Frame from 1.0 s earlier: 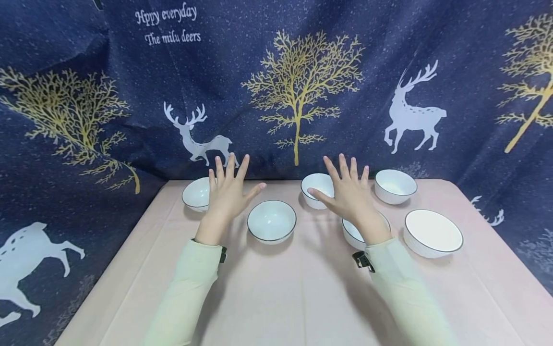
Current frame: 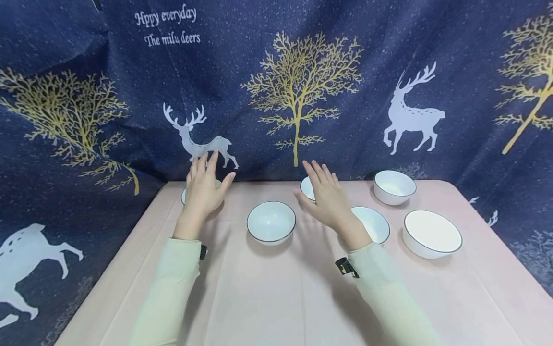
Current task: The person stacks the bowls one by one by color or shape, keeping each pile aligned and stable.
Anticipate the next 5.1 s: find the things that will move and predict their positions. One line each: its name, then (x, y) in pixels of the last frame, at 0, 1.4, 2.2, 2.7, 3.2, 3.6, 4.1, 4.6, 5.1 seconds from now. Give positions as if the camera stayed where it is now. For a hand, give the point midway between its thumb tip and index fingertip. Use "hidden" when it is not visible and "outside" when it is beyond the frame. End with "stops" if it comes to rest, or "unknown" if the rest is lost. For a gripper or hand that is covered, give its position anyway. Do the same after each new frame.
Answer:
left hand: (223, 161) (181, 175) (175, 190) (179, 196) (184, 198) stops
right hand: (299, 177) (284, 191) (285, 201) (287, 206) (289, 209) (289, 212) stops

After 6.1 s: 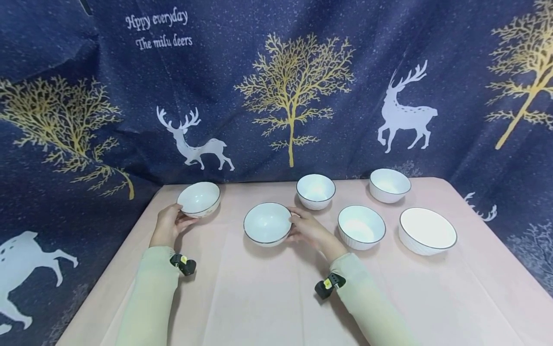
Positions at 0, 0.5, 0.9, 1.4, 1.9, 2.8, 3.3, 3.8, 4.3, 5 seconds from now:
white bowl with dark rim: (199, 200) (199, 200) (199, 201) (199, 201) (200, 200) (199, 199) (199, 200) (199, 200) (203, 196) (219, 197)
white bowl with dark rim: (268, 224) (267, 225) (267, 227) (265, 229) (260, 233) (255, 239) stops
left hand: (178, 205) (179, 206) (178, 206) (178, 206) (178, 206) (177, 206) (178, 206) (178, 206) (184, 201) (197, 201)

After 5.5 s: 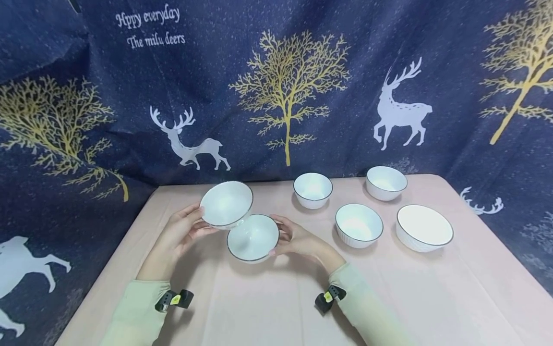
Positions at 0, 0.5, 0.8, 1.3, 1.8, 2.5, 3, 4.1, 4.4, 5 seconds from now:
white bowl with dark rim: (226, 205) (239, 216) (242, 222) (248, 228) (253, 232) stops
white bowl with dark rim: (253, 239) (255, 246) (254, 251) (253, 259) (253, 260) (253, 261) (251, 262) stops
left hand: (203, 207) (214, 215) (218, 218) (224, 221) (227, 223) stops

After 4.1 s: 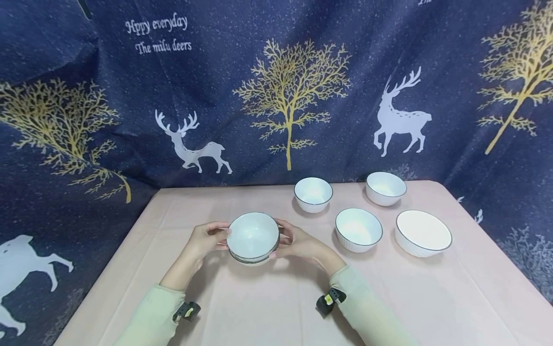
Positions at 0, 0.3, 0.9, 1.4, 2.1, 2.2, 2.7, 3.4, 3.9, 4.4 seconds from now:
left hand: (228, 230) (228, 231) (228, 229) (229, 225) (251, 211) (257, 208) (287, 196) (300, 194) (298, 196) (300, 200)
right hand: (270, 237) (269, 236) (271, 237) (277, 236) (291, 224) (296, 221) (331, 202) (378, 195) (412, 199) (433, 204)

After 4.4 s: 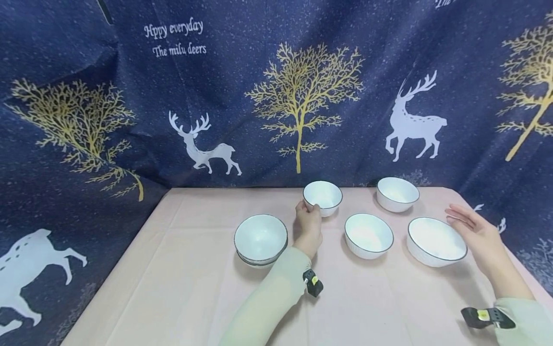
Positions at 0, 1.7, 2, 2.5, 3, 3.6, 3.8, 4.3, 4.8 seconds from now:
small white bowl with dark rim: (323, 198) (323, 198) (325, 198) (325, 203) (326, 206) (328, 209) (327, 210) (325, 215) (323, 220)
left hand: (309, 203) (309, 204) (309, 204) (308, 205) (308, 209) (309, 213) (308, 214) (306, 218) (304, 225)
right hand: (448, 211) (451, 229) stops

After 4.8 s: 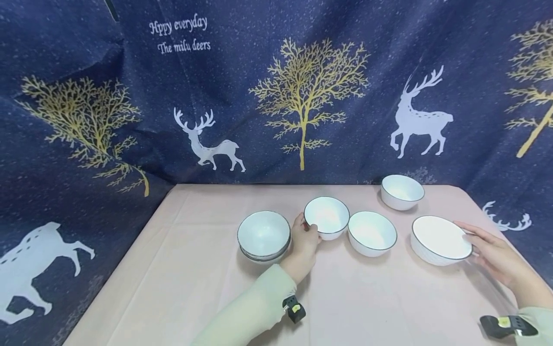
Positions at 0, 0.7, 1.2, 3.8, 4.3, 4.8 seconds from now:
small white bowl with dark rim: (327, 217) (326, 223) (326, 228) (325, 235) stops
large white bowl with dark rim: (442, 241) (442, 241) (441, 240) (442, 238) (439, 223) (416, 212)
left hand: (307, 222) (306, 227) (306, 233) (313, 238) stops
right hand: (459, 230) (459, 229) (459, 229) (466, 232) (458, 215) (439, 206)

